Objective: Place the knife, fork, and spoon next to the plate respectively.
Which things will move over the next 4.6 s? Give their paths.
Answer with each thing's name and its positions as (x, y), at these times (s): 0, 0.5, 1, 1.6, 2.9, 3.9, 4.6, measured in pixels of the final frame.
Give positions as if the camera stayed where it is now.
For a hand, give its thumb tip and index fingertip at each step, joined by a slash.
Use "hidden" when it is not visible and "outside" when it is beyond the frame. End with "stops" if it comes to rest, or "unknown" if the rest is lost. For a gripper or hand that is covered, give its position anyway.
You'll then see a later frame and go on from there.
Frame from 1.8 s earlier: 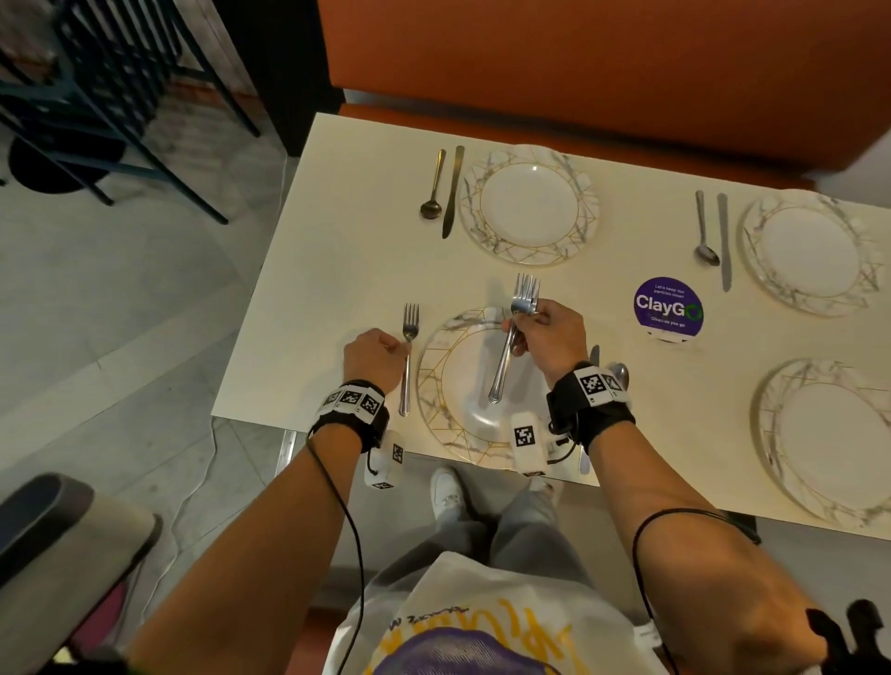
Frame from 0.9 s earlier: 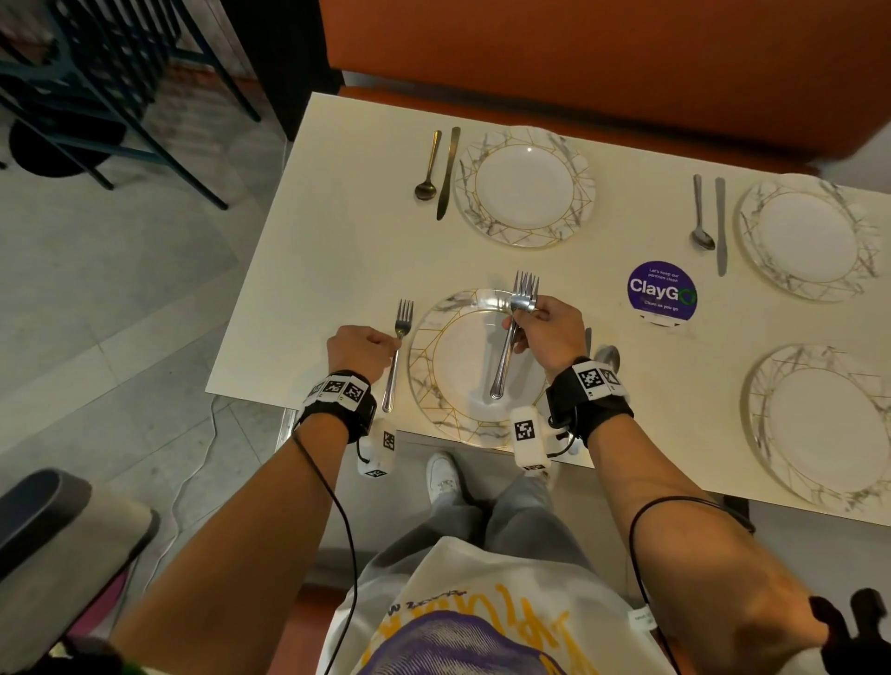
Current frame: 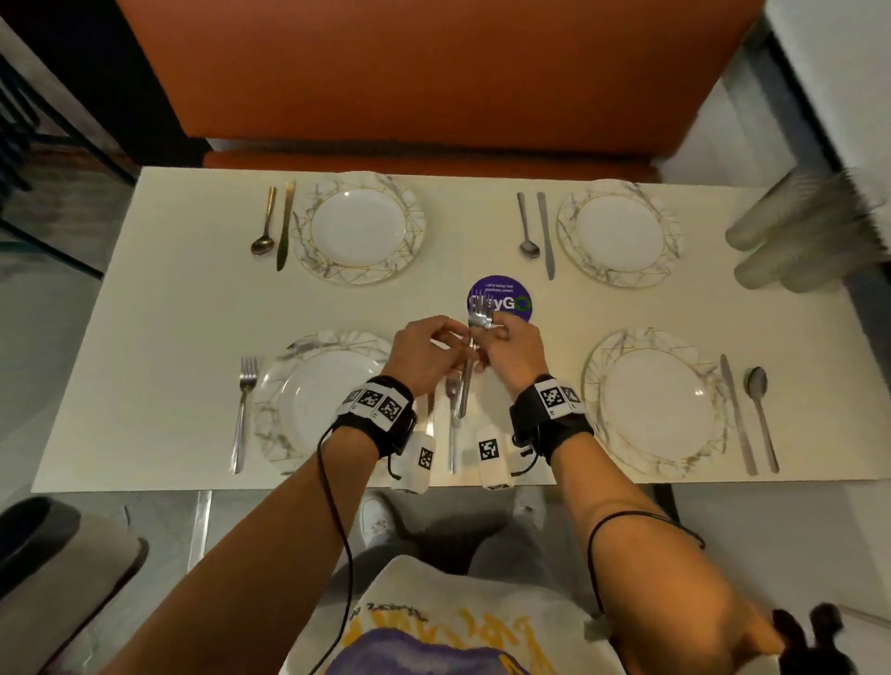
silver fork: hidden (577, 357) (576, 405) (580, 411) (582, 403) stops
silver fork: (472, 353) (613, 351) (642, 380) (637, 383) (645, 273) (694, 236) (693, 233)
silver fork with gold-tinted handle: hidden hidden hidden hidden (625, 246) (638, 267) (634, 269)
left hand: (467, 350)/(465, 336) (576, 362)/(573, 354) (568, 403)/(580, 405) (572, 390)/(572, 395) (628, 246)/(621, 240) (643, 252)/(640, 249) (640, 252)/(631, 251)
right hand: (473, 328)/(472, 321) (619, 337)/(610, 326) (648, 358)/(640, 356) (643, 361)/(636, 357) (647, 294)/(649, 281) (697, 244)/(692, 240) (704, 252)/(695, 237)

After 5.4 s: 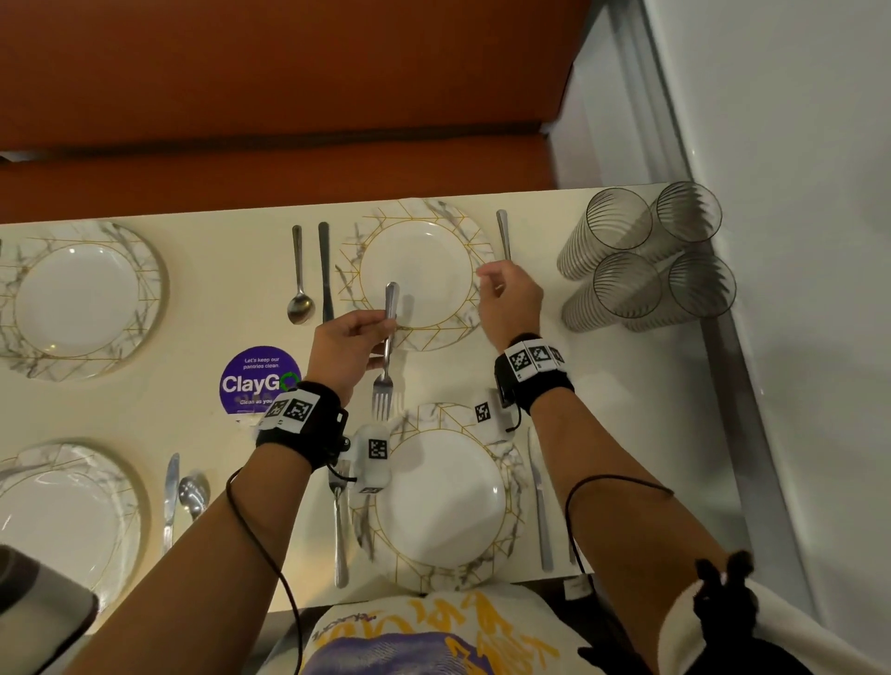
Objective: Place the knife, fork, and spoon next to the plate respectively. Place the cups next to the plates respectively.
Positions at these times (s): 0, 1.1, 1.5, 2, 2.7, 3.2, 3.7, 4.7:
silver fork with gold-tinted handle: (387, 351) (98, 355) (171, 287) (192, 281) (181, 288) (178, 281) stops
left hand: (391, 325)/(390, 319) (75, 386)/(81, 382) (54, 374)/(64, 375) (71, 385)/(80, 383) (69, 394)/(78, 392) (97, 401)/(107, 399) (250, 340)/(264, 340) (648, 324)/(634, 255)
right hand: (489, 277)/(481, 272) (90, 368)/(98, 353) (166, 298)/(158, 290) (187, 286)/(191, 285) (178, 303)/(171, 269) (204, 322)/(196, 316) (360, 340)/(344, 330) (666, 313)/(718, 248)

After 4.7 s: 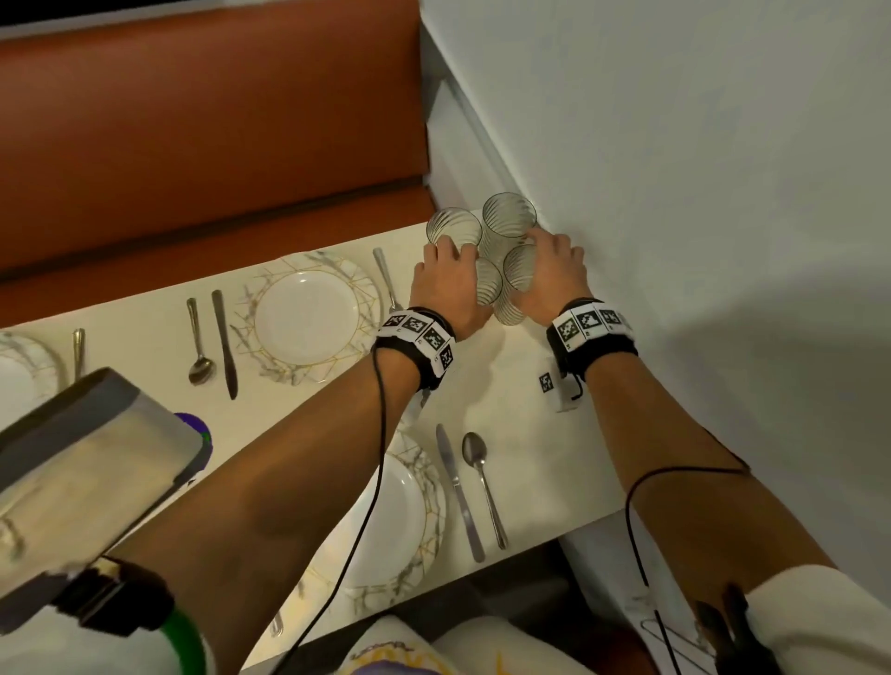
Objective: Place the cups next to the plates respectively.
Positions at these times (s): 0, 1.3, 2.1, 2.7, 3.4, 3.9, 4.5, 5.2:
ribbed clear glass: (475, 285) outside outside outside outside stops
ribbed clear glass: (519, 283) outside outside outside stops
ribbed clear glass: (454, 232) (454, 232) (454, 232) (454, 232) (454, 232) (460, 241) (425, 267) (252, 389)
ribbed clear glass: (504, 225) (504, 225) (504, 225) (504, 225) (504, 225) (499, 232) (495, 241) (401, 341)
left hand: (494, 309)/(468, 257) outside outside outside (153, 377)/(157, 363) (470, 266)/(443, 200) (434, 280)/(401, 221) (246, 421)/(215, 357)
right hand: (508, 297)/(532, 238) outside outside outside (240, 374)/(240, 365) (499, 240)/(503, 191) (485, 251)/(488, 201) (380, 362)/(387, 307)

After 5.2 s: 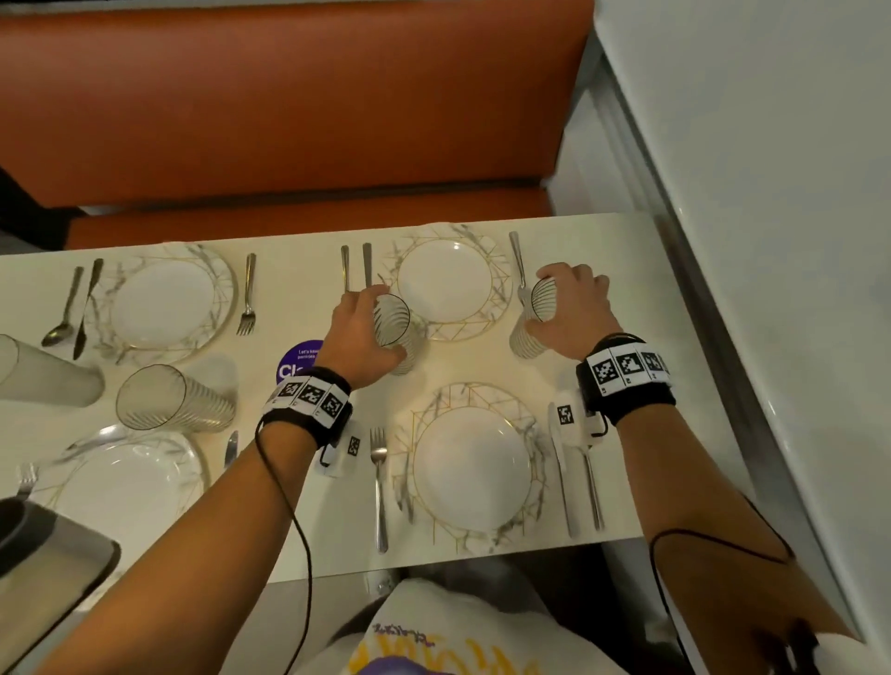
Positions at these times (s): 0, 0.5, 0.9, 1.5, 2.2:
ribbed clear glass: (398, 331) (398, 330) (396, 332) (386, 334) (378, 348)
ribbed clear glass: (537, 316) (525, 351) (542, 362) (550, 364) (526, 402)
left hand: (401, 354)/(386, 293) (404, 362)/(390, 297) (404, 362)/(389, 297) (406, 341)/(358, 306) (320, 369)/(283, 339)
right hand: (531, 326)/(545, 279) (504, 364)/(528, 311) (518, 359)/(543, 327) (524, 360)/(551, 329) (498, 338)/(502, 324)

